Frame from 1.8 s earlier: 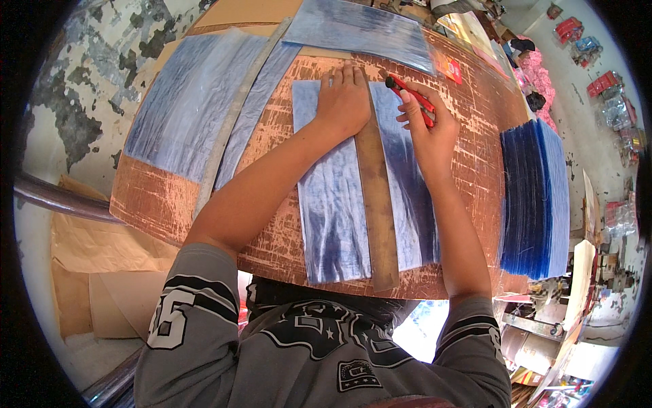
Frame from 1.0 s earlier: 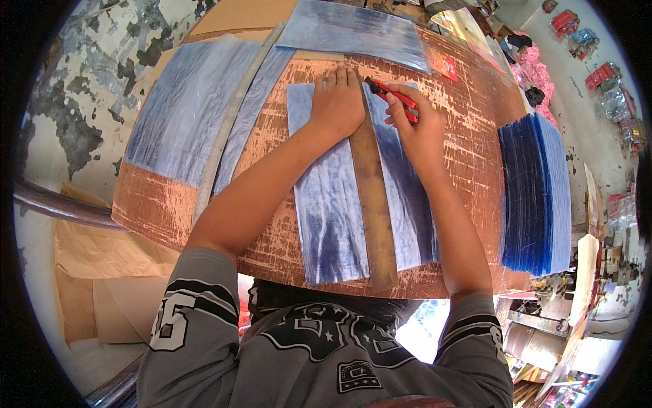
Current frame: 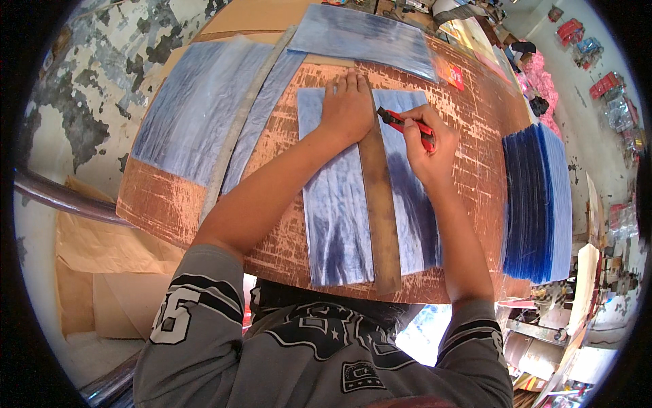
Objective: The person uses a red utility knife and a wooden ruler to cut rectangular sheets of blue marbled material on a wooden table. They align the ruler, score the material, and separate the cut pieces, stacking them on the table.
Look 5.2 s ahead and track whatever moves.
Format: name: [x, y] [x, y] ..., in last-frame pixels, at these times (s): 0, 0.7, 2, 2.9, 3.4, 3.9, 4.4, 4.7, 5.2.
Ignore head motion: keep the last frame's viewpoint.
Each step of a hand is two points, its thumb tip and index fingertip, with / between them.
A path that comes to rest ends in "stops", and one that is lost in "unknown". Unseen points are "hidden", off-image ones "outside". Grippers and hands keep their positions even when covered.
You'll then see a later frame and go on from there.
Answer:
red utility knife: [406, 126] [411, 120] [398, 108] [404, 124] [405, 124] [413, 103] [397, 108] [401, 116] [415, 112]
right hand: [408, 119]/[405, 120] [412, 106]/[407, 114] [398, 106]/[394, 98] [401, 112]/[396, 116] [404, 111]/[401, 118] [410, 98]/[405, 92] [395, 106]/[392, 101] [401, 112]/[395, 109] [415, 105]/[407, 102]

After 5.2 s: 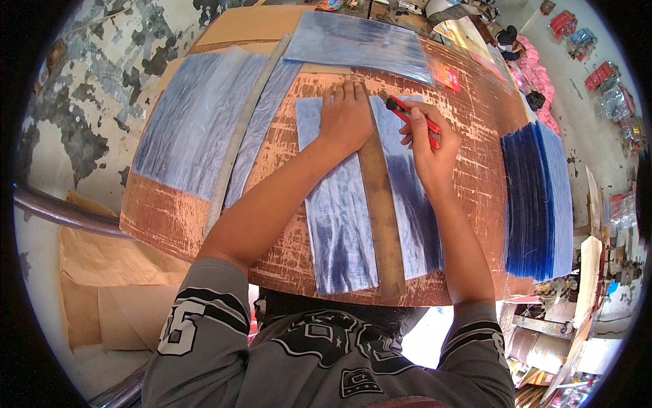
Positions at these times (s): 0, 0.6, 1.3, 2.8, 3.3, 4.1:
red utility knife: [413, 118] [392, 112] [402, 110] [395, 115] [401, 132] [397, 113]
right hand: [412, 111]/[404, 108] [391, 112]/[388, 104] [403, 107]/[397, 101] [392, 115]/[388, 106] [398, 132]/[394, 124] [397, 116]/[394, 103]

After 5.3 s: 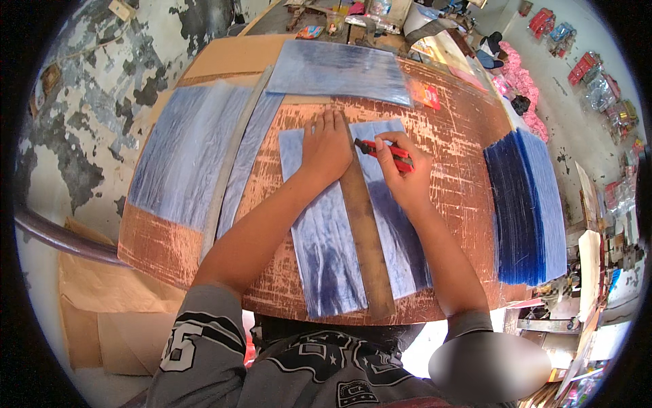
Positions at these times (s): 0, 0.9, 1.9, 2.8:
red utility knife: [385, 153] [384, 152] [374, 139] [377, 147]
right hand: [379, 143]/[379, 142] [380, 141]/[379, 144] [374, 139]/[368, 129] [377, 143]/[371, 139]

